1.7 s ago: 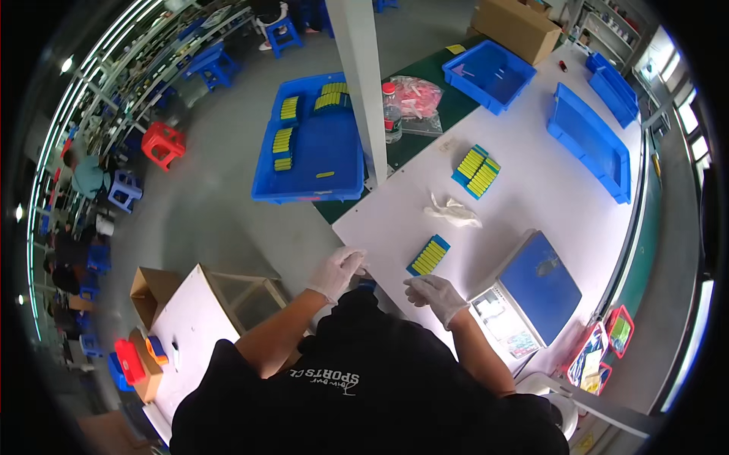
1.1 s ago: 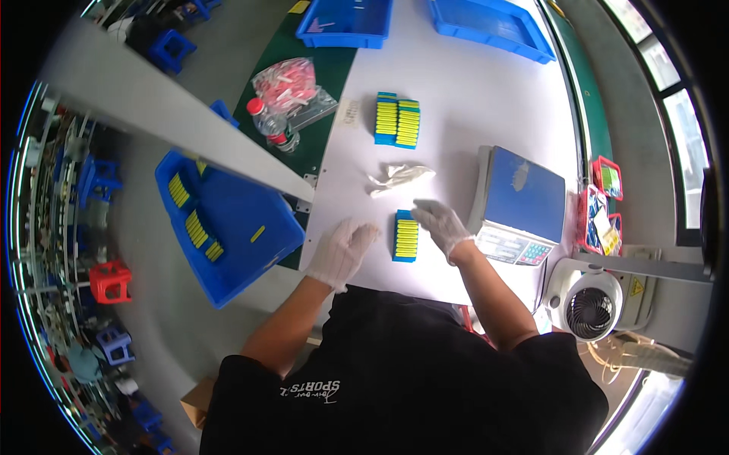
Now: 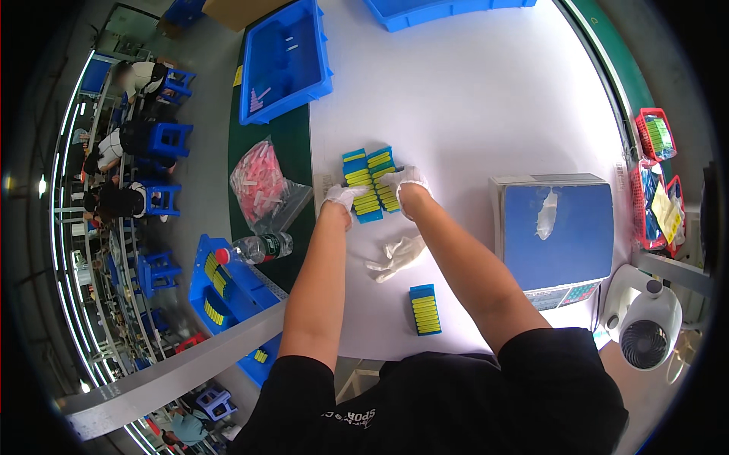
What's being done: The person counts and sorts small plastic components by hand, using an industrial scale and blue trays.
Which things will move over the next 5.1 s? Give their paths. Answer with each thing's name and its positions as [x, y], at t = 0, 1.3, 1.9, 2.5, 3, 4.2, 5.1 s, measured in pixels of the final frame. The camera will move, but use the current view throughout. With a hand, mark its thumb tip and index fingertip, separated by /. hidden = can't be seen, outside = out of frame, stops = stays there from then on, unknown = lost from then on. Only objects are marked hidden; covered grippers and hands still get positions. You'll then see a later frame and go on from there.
stack of blue cards with yellow strips: [361, 184] [377, 335] [282, 296] [295, 256] [294, 249] [311, 244] [311, 244]
stack of blue cards with yellow strips: [385, 177] [424, 297] [283, 277] [298, 250] [289, 248] [303, 243] [303, 243]
large blue plastic tray: [237, 307] [237, 307] [237, 307] [237, 307] [237, 307] [244, 336] [259, 403]
left hand: [367, 187]/[364, 183] [344, 404]/[344, 355] [248, 339]/[241, 325] [265, 295]/[265, 290] [262, 299]/[261, 300] [266, 357]/[258, 343] [300, 410]/[293, 400]
right hand: [377, 177]/[381, 176] [402, 366]/[394, 316] [247, 318]/[255, 291] [267, 281]/[274, 272] [256, 289]/[261, 266] [317, 323]/[315, 310] [326, 361]/[319, 346]

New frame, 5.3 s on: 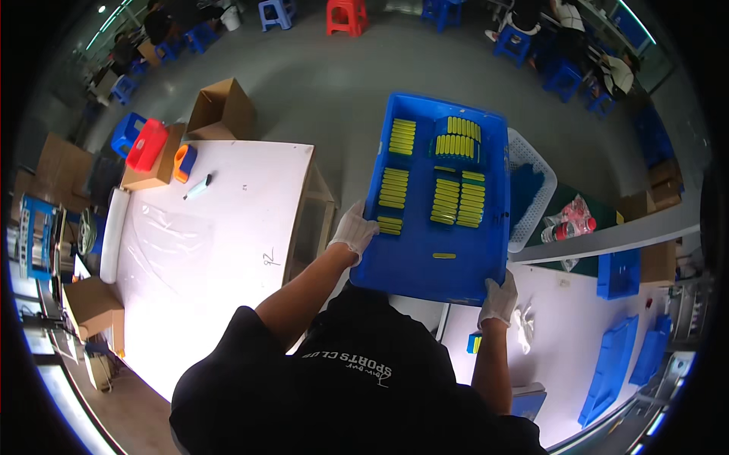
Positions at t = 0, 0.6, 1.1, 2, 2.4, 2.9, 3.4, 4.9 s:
large blue plastic tray: [435, 201] [285, 206] [259, 194] [278, 190] stops
left hand: [369, 231]/[373, 209] [259, 246]/[255, 234] [237, 236]/[236, 224] [371, 214]/[378, 210] [470, 210]/[478, 192] [503, 192]/[486, 180] [481, 192]/[482, 188] [467, 216]/[489, 193]
right hand: [490, 282]/[495, 269] [358, 249]/[362, 240] [320, 243]/[330, 236] [402, 294]/[403, 292] [450, 317]/[447, 315] [470, 292]/[468, 292] [477, 290]/[472, 289] [464, 224]/[460, 223]

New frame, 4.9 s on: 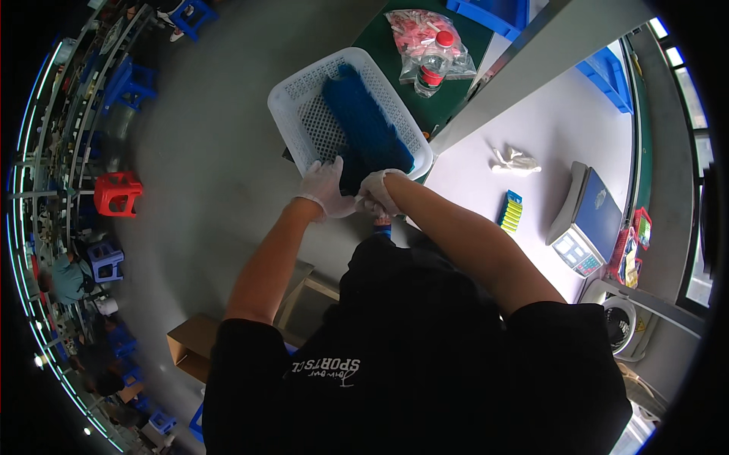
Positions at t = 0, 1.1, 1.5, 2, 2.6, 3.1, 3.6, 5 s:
stack of blue cards with yellow strips: [351, 176] [354, 167] [340, 162] [530, 227] [608, 254] [618, 222] [606, 210] [603, 208]
left hand: [355, 200]/[335, 156] [349, 186]/[338, 173] [336, 187]/[335, 164] [512, 235]/[508, 204] [593, 260]/[587, 236] [602, 202]/[590, 185] [593, 214]/[589, 189] [588, 208]/[591, 180]
right hand: [363, 199]/[360, 207] [378, 173]/[369, 153] [389, 171]/[393, 146] [535, 237]/[509, 208] [601, 250]/[589, 236] [613, 212]/[601, 205] [599, 202]/[591, 203] [610, 214]/[605, 212]

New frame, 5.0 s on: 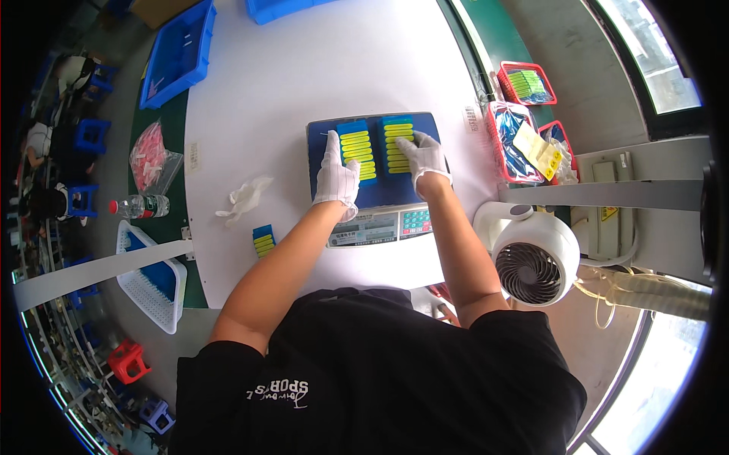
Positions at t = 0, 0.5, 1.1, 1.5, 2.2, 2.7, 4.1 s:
stack of blue cards with yellow strips: [399, 144] [385, 149] stops
stack of blue cards with yellow strips: hidden hidden hidden hidden [133, 259] [141, 245] [147, 246]
left hand: [351, 163]/[329, 131] [348, 161]/[332, 128] [237, 273]/[223, 258] [178, 330]/[172, 323] [138, 263]/[129, 257] [147, 249]/[137, 241] [151, 257]/[139, 242]
right hand: [398, 136]/[399, 136] [384, 148]/[394, 147] [333, 228]/[331, 214] [218, 311]/[217, 295] [181, 298]/[168, 284] [165, 296]/[153, 275] [156, 283]/[149, 259]

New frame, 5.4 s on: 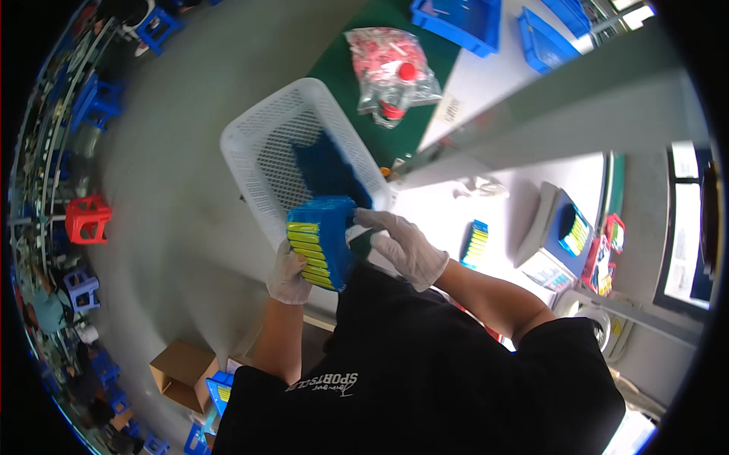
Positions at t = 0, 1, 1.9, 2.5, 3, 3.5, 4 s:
stack of blue cards with yellow strips: [320, 241] [552, 296] [567, 288] [566, 274] [558, 265] [571, 253] [571, 229]
stack of blue cards with yellow strips: hidden hidden hidden hidden [590, 266] [589, 262] [591, 239]
left hand: [297, 254]/[311, 219] [543, 298]/[530, 286] [579, 290]/[562, 270] [574, 288]/[567, 263] [563, 271]/[561, 251] [576, 264]/[574, 243] [576, 237]/[572, 219]
right hand: [376, 241]/[367, 215] [576, 297]/[549, 289] [584, 287]/[557, 279] [580, 278]/[560, 273] [593, 259]/[585, 252] [587, 259]/[583, 251] [589, 233]/[585, 228]

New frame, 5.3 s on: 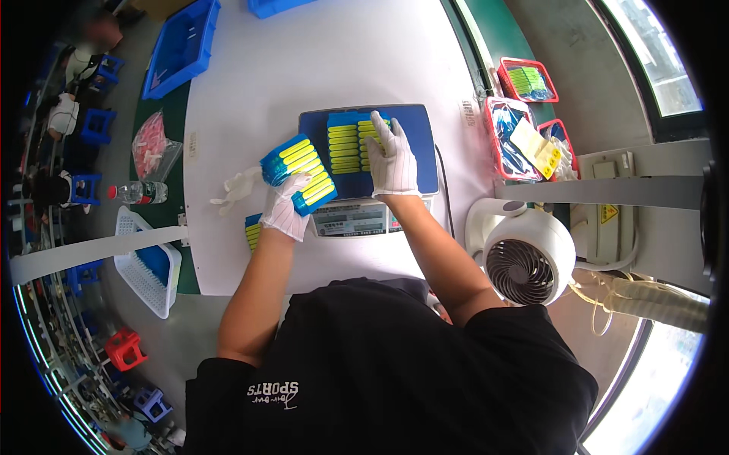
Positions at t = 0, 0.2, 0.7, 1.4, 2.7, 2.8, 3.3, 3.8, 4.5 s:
stack of blue cards with yellow strips: [298, 173] [293, 187] [329, 210] [298, 229] [236, 266] [227, 261] [229, 251] [222, 255] [222, 255]
left hand: [309, 176]/[307, 155] [300, 191]/[299, 164] [340, 213]/[340, 180] [309, 232]/[310, 201] [240, 262]/[240, 252] [233, 258]/[231, 249] [224, 250]/[222, 248] [266, 228]/[258, 215] [315, 165]/[334, 165]
right hand: [370, 142]/[380, 112] [362, 149]/[390, 118] [349, 191]/[353, 180] [342, 215]/[352, 191] [253, 270]/[258, 245] [260, 265]/[268, 247] [336, 232]/[335, 222] [359, 151]/[405, 123] [351, 153]/[408, 99]

